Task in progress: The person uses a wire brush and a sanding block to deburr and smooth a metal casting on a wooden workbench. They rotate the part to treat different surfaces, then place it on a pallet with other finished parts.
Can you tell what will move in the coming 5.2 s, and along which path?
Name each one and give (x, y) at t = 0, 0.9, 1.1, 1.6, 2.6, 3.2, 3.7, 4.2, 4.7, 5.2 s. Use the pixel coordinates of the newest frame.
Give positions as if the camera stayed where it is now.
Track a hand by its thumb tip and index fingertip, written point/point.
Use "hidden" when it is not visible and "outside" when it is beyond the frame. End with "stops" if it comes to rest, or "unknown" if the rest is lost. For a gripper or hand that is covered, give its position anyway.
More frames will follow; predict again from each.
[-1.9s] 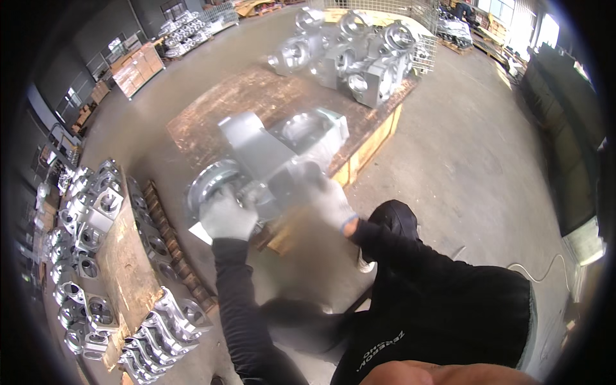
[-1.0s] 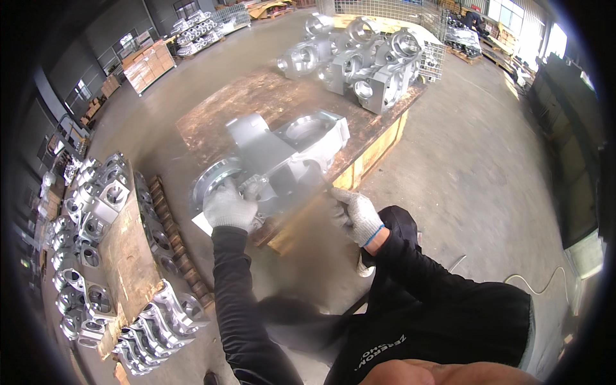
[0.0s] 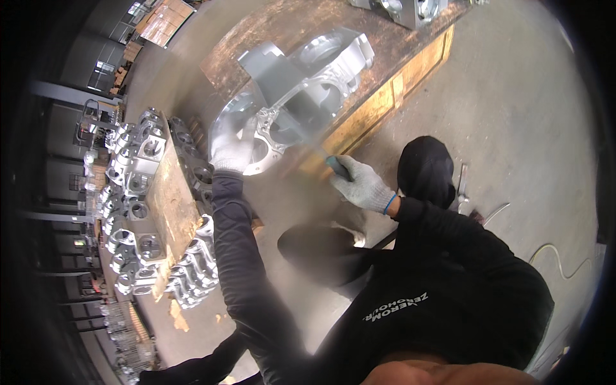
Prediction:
long metal file with teal handle: (325, 157) (284, 133) (279, 130) (286, 131) (298, 139) (295, 136) (300, 139) (305, 139) (315, 135) (298, 129)
left hand: (251, 119)/(239, 116) (242, 129)/(234, 129) (247, 125)/(237, 118) (252, 124)/(243, 119) (253, 123)/(249, 107) (258, 120)/(251, 101) (256, 123)/(243, 128) (255, 124)/(245, 128) (252, 129)/(245, 113) (253, 124)/(240, 111)
right hand: (332, 176)/(328, 160) (272, 132)/(263, 133) (285, 140)/(275, 136) (302, 146)/(290, 134) (309, 147)/(305, 141) (306, 148)/(301, 142) (318, 147)/(307, 138) (321, 149)/(308, 138) (318, 143)/(312, 141) (313, 141)/(310, 140)

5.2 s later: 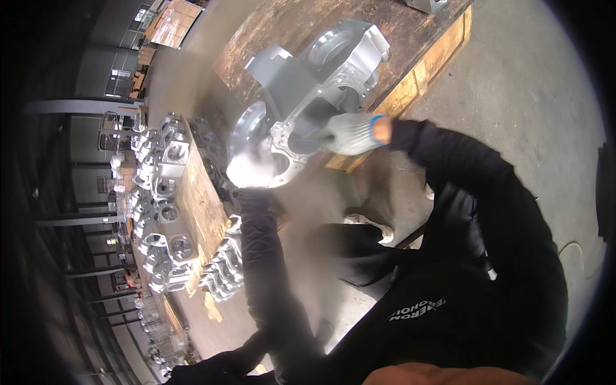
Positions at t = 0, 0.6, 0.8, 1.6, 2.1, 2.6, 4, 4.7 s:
large silver metal casting: (303, 98) (303, 102) (302, 101) (296, 98) (300, 103) (303, 100) (214, 180) (296, 102)
long metal file with teal handle: (316, 135) (306, 140) (300, 138) (299, 153) (308, 140) (304, 132) hidden (356, 152)
left hand: (268, 135)/(254, 121) (261, 140)/(262, 146) (257, 141)/(255, 145) (242, 141)/(243, 145) (257, 141)/(255, 147) (265, 138)/(257, 141) (322, 248)/(260, 225) (270, 156)/(246, 154)
right hand: (332, 148)/(330, 145) (324, 151)/(316, 153) (316, 152)/(307, 153) (309, 163)/(304, 172) (311, 145)/(311, 157) (321, 137)/(314, 133) (351, 163)/(340, 150) (395, 166)/(379, 158)

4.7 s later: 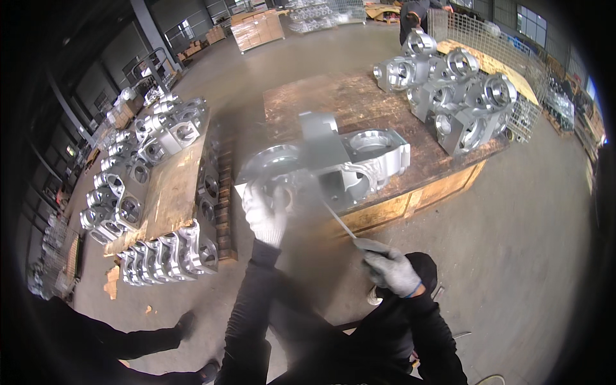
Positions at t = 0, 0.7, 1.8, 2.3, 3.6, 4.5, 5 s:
long metal file with teal handle: (345, 227) (322, 207) (327, 205) (322, 211) (319, 208) (324, 205) (324, 213)
left hand: (280, 191)/(264, 176) (285, 183)/(279, 171) (329, 215)/(347, 222) (320, 229)/(335, 237) (322, 216)/(329, 225) (326, 202)/(340, 221) (327, 215)/(338, 226)
right hand: (368, 252)/(358, 241) (327, 207)/(320, 201) (337, 224)/(336, 215) (335, 226)/(330, 217) (328, 227)/(324, 218) (330, 217)/(324, 209) (334, 230)/(327, 222)

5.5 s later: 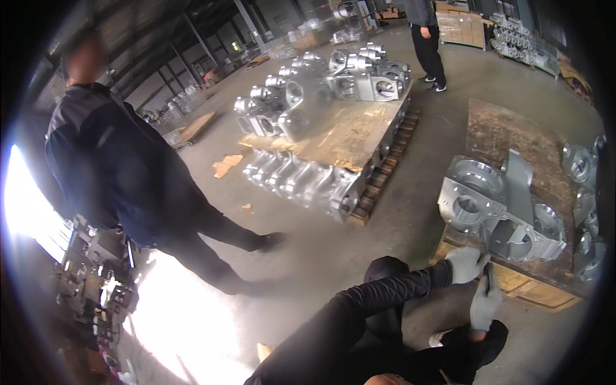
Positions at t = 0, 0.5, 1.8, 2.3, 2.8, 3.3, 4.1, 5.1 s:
long metal file with teal handle: (488, 252) (485, 241) (489, 237) (480, 236) (481, 234) (480, 262) (493, 267) (500, 278)
left hand: (486, 250)/(480, 258) (479, 199)/(470, 186) (469, 190)/(468, 178) (464, 180)/(457, 174) (461, 174)/(455, 170) (465, 188)/(461, 179) (475, 188)/(472, 176) (426, 196)/(422, 180)
right hand: (484, 270)/(488, 260) (484, 266)/(486, 257) (484, 254)/(479, 243) (481, 232)/(475, 231) (475, 244)/(473, 225) (463, 274)/(471, 255) (480, 296)/(496, 282) (489, 303)/(496, 291)

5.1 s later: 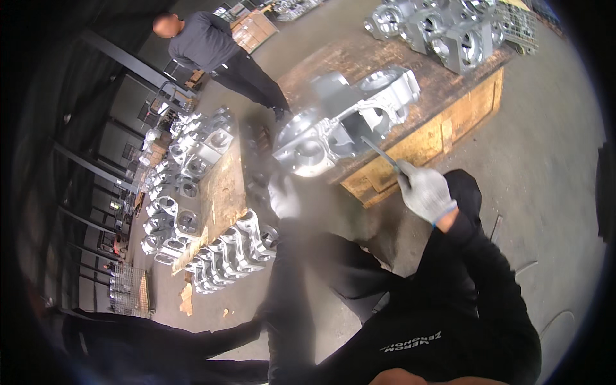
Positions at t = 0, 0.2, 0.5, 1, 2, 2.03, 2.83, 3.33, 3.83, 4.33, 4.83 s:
long metal file with teal handle: (383, 156) (354, 159) (342, 155) (361, 172) (492, 180) (490, 195) (495, 249) stops
small blue-handled deburring tool: hidden hidden hidden hidden hidden hidden hidden hidden hidden (455, 135) (413, 85)
left hand: (286, 178)/(275, 172) (284, 167)/(278, 165) (282, 172)/(284, 172) (282, 172)/(285, 172) (299, 154)/(283, 140) (303, 152)/(287, 136) (275, 140)/(271, 141) (275, 151)/(273, 137) (311, 142)/(296, 136) (304, 150)/(301, 149) (298, 142)/(299, 146)
right hand: (399, 177)/(394, 166) (380, 183)/(374, 166) (366, 185)/(360, 168) (388, 201)/(380, 184) (484, 197)/(488, 194) (483, 210)/(486, 209) (481, 276)/(490, 276) (468, 295)/(477, 292) (477, 275)/(482, 272) (452, 133)/(453, 128) (395, 89)/(409, 83)

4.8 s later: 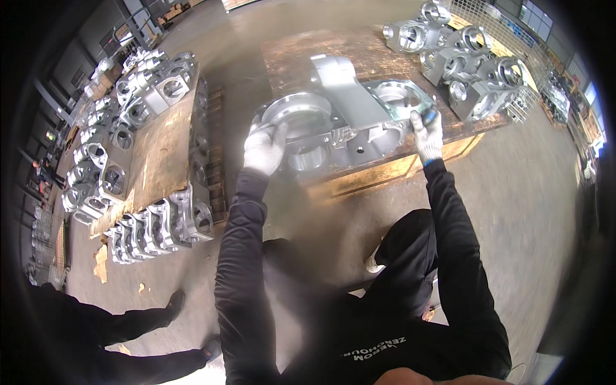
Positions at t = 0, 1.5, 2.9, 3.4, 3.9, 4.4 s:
small blue-handled deburring tool: (427, 116) (299, 177) (341, 86) (326, 92) (335, 101) (387, 124)
left hand: (282, 126)/(280, 130) (295, 135)/(294, 126) (321, 145)/(306, 135) (320, 150)/(308, 134) (317, 156)/(306, 138) (316, 150)/(304, 144)
right hand: (410, 111)/(422, 111) (293, 186)/(302, 186) (340, 89)/(346, 83) (331, 92)/(337, 90) (338, 104)/(345, 100) (390, 127)/(392, 117)

